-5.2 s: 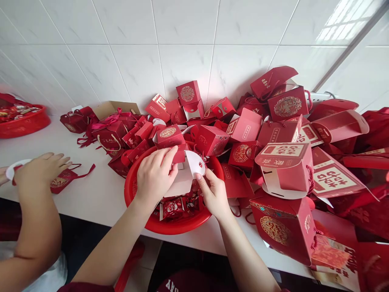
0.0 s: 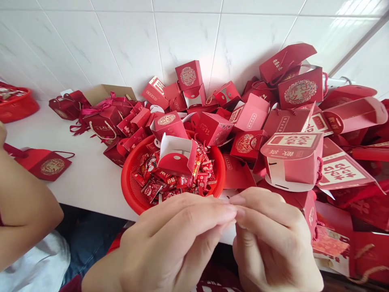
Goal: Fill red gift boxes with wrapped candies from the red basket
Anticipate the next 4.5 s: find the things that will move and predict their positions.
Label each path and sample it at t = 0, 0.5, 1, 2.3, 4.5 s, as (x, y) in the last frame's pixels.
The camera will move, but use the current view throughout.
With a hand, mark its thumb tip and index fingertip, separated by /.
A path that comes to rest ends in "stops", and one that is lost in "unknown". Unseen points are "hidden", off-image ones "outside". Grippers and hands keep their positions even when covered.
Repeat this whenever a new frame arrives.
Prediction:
small red gift box with gold emblem: (177, 158) (177, 158) (177, 158) (161, 162) (164, 161)
right hand: (241, 218)/(230, 214) (238, 222)/(234, 220) (248, 217)/(243, 218) (215, 162)/(211, 163) (185, 187)/(177, 190)

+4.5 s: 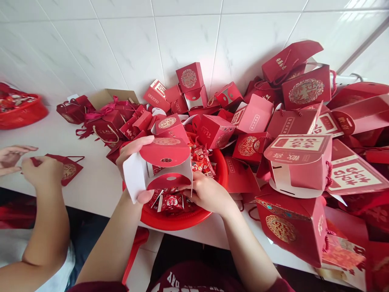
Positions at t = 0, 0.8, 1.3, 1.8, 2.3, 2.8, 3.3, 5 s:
small red gift box with gold emblem: (164, 165) (170, 160) (174, 158) (173, 170) (173, 170) (173, 170) (173, 170) (173, 173)
shiny orange-red wrapped candy: hidden (201, 174) (207, 164) (190, 180) (185, 160) (190, 162) (192, 169) hidden
right hand: (186, 191)/(178, 194) (197, 176)/(195, 169) (211, 170)/(215, 163) (206, 180)/(198, 187) (190, 169)/(191, 156) (199, 168)/(201, 154) (205, 166)/(209, 169) unknown

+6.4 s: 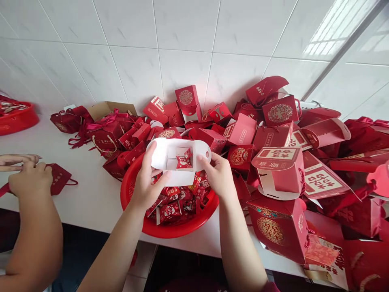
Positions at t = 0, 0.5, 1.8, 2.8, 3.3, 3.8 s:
small red gift box with gold emblem: (179, 161) (181, 159) (173, 166) (168, 160) (169, 158) (175, 158)
red candy with cartoon face: (184, 161) (186, 156) (180, 164) (173, 160) (175, 162) (177, 162)
left hand: (171, 172)/(155, 143) (179, 173)/(167, 147) (163, 167)/(153, 145) (161, 164)/(150, 146) (160, 167)/(151, 145) (165, 169)/(159, 146)
right hand: (200, 155)/(199, 165) (210, 167)/(205, 172) (213, 175)/(210, 175) (196, 191)/(183, 193) (204, 196)/(193, 202) (204, 194)/(191, 189)

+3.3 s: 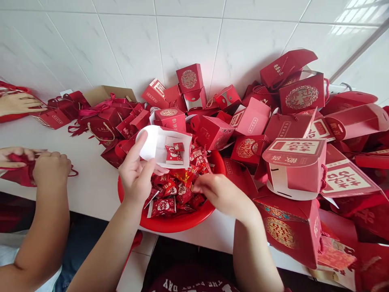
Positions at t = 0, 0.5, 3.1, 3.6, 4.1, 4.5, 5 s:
small red gift box with gold emblem: (168, 148) (173, 151) (169, 186) (169, 186) (169, 186) (169, 186) (175, 157)
red candy with cartoon face: (174, 152) (177, 154) (167, 187) (167, 187) (167, 187) (167, 187) (171, 179)
left hand: (156, 158)/(145, 133) (161, 160)/(155, 135) unknown
right hand: (205, 191)/(193, 197) (205, 188)/(191, 182) unknown

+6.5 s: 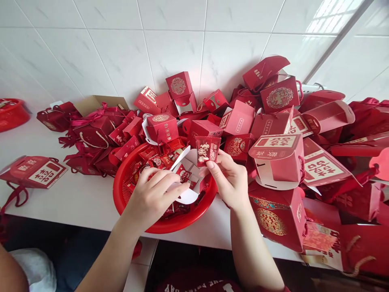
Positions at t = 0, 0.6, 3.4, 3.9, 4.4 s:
small red gift box with gold emblem: (187, 174) (195, 173) hidden (166, 154) (159, 157)
dark red square candy packet: (207, 151) (203, 173) hidden hidden hidden
red snack packet with striped end: hidden hidden (202, 155) (200, 148) (193, 144)
right hand: (207, 163)/(200, 168) (210, 168)/(211, 164) (192, 165)/(192, 156) (192, 162)/(189, 158) (188, 154)/(184, 148)

